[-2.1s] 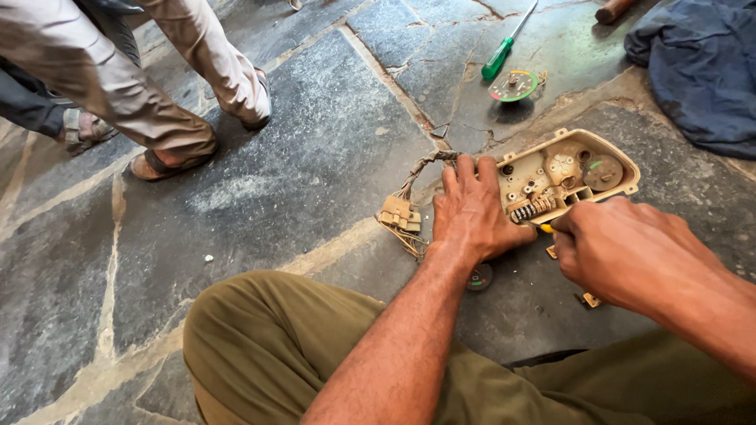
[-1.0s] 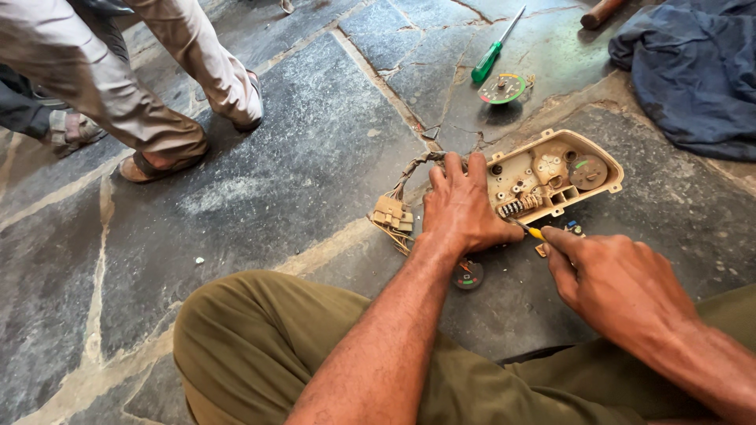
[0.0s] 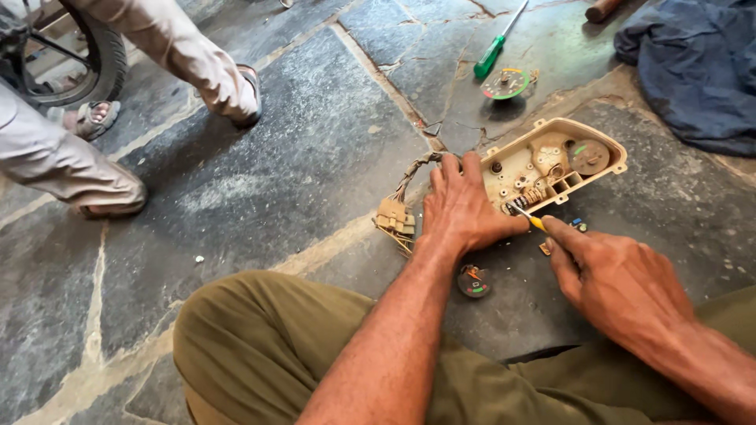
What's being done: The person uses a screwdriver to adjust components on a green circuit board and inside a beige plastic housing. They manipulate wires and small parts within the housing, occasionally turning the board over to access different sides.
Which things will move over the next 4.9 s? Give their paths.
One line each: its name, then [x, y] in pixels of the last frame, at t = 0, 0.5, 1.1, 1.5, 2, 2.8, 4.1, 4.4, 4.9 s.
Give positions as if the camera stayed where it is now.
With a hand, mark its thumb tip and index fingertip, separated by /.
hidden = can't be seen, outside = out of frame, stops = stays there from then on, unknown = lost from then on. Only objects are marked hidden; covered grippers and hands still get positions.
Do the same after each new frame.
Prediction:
beige plastic instrument housing: [527, 176] [535, 178] [540, 182] [523, 174] [541, 178] [537, 182] stops
green screwdriver with yellow collar: [541, 226] [555, 228] [554, 229] [545, 222] [562, 227] [559, 230] [555, 227] stops
left hand: [526, 228]/[474, 163] [523, 229]/[485, 159] [537, 237]/[491, 151] [523, 227]/[480, 162] [531, 231]/[491, 160] [528, 235]/[490, 160] [521, 238]/[500, 164] stops
right hand: [548, 251]/[547, 222] [562, 247]/[569, 233] [561, 249]/[568, 240] [553, 250]/[551, 225] [569, 244]/[574, 231] [567, 254]/[573, 234] [561, 242]/[573, 236] [569, 238]/[575, 222] [576, 240]/[573, 220]

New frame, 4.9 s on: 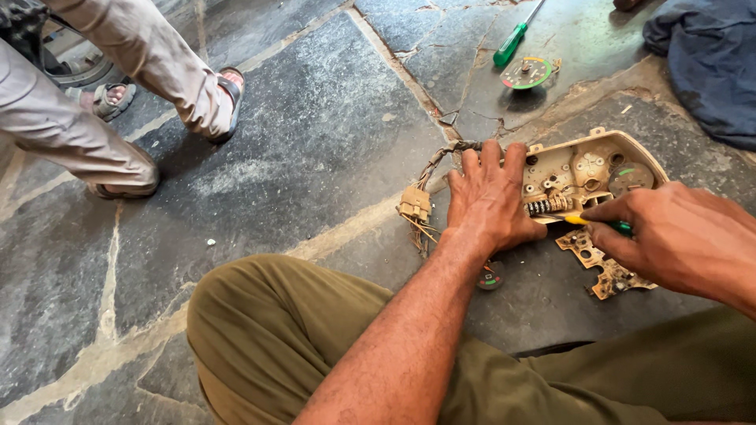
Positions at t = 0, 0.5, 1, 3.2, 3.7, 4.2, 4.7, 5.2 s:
green screwdriver with yellow collar: [580, 221] [586, 223] [590, 226] [602, 230] stops
right hand: [597, 238]/[594, 217] [607, 238]/[598, 215] [608, 248]/[602, 224] [613, 239]/[616, 221] [610, 237]/[618, 222] [611, 237]/[619, 222] [607, 239]/[614, 225] [606, 237]/[614, 226]

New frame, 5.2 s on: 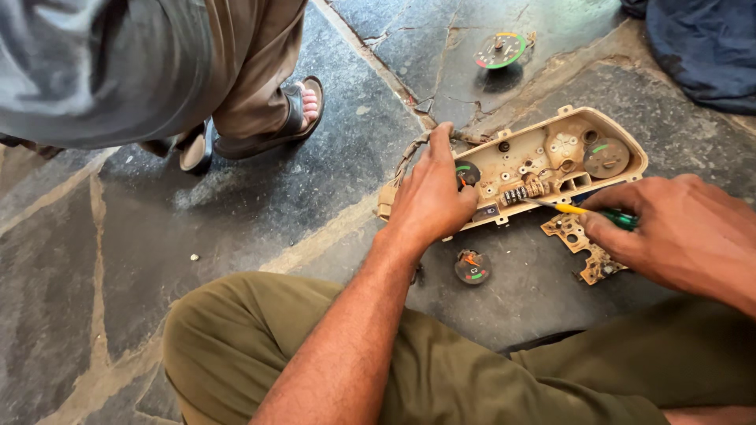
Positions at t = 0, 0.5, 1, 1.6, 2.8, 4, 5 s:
beige plastic instrument housing: [537, 171] [536, 172] [534, 172] [546, 174] [525, 157] [540, 173] [536, 173]
left hand: [466, 190]/[439, 122] [462, 204]/[447, 123] [507, 237]/[485, 125] [508, 236]/[509, 119] [505, 228]/[471, 118] [502, 235]/[503, 120] [502, 236]/[497, 121]

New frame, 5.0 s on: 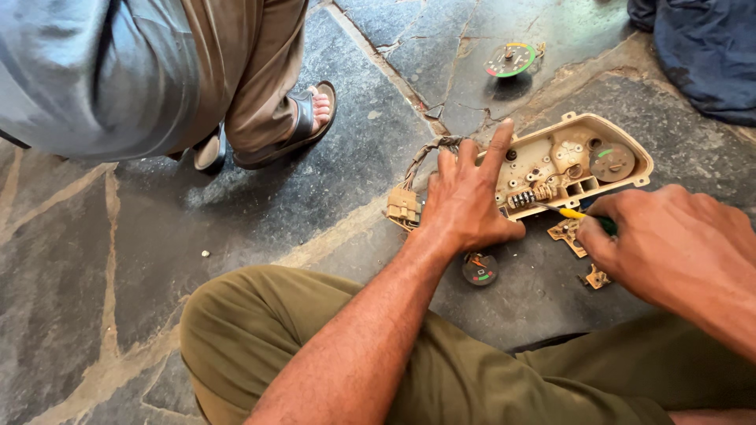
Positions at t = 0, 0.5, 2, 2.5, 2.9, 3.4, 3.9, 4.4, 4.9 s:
beige plastic instrument housing: [543, 174] [531, 163] [546, 179] [545, 179] [548, 178] [548, 176] [550, 180] stops
green screwdriver with yellow collar: [578, 215] [570, 203] [530, 195] [543, 185] [548, 195] [541, 190] [532, 200] [534, 208] [548, 205]
left hand: [508, 236]/[506, 122] [516, 227]/[485, 124] [486, 142]/[482, 163] [484, 145]/[481, 169] [487, 142]/[481, 177] [490, 141]/[483, 164] [500, 144]/[486, 167] [513, 151]/[490, 174] [510, 150]/[487, 174]
right hand: [580, 230]/[600, 223] [570, 222]/[590, 215] [539, 213]/[543, 190] [542, 207]/[548, 184] [546, 212]/[552, 187] [546, 205]/[553, 180] [543, 205]/[551, 185] [549, 204]/[567, 195] [564, 193]/[581, 192]

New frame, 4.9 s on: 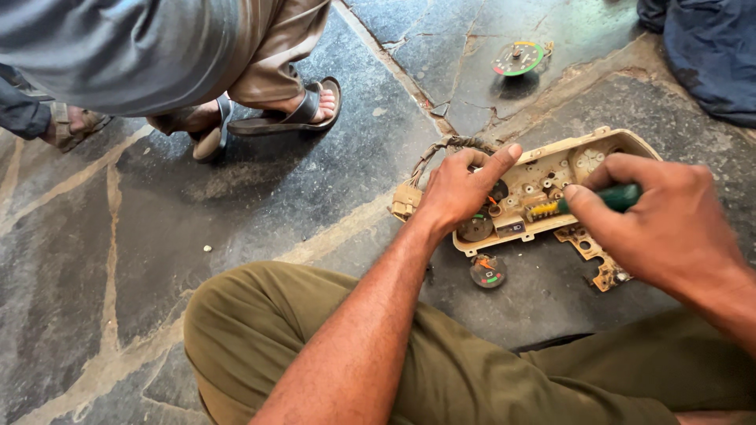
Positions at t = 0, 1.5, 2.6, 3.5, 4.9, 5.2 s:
green screwdriver with yellow collar: [555, 208] [554, 206] [532, 208] [517, 223] [571, 197] [562, 203]
left hand: [518, 151]/[494, 175] [516, 152]/[491, 177] [495, 138]/[485, 181] [479, 133]/[482, 175] [515, 153]/[503, 180] [518, 153]/[503, 180]
right hand: [572, 196]/[589, 195] [577, 193]/[595, 201] [548, 214]/[561, 201] [521, 239]/[530, 214] [583, 189]/[594, 180] [579, 195]/[590, 182]

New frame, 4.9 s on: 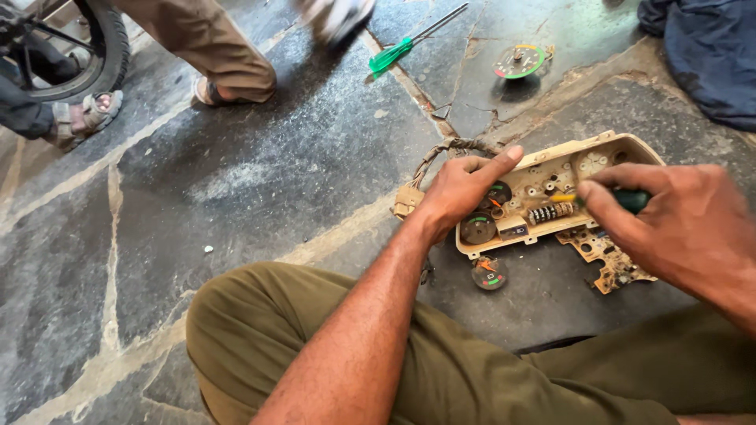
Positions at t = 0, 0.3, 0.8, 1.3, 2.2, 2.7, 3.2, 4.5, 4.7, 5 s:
right hand: [585, 190]/[597, 181] [581, 196]/[592, 183] [579, 198]/[591, 188] [577, 200]/[588, 188] [574, 199]/[588, 189] [578, 201]/[591, 191] [573, 204]/[594, 198] [568, 207]/[590, 201] stops

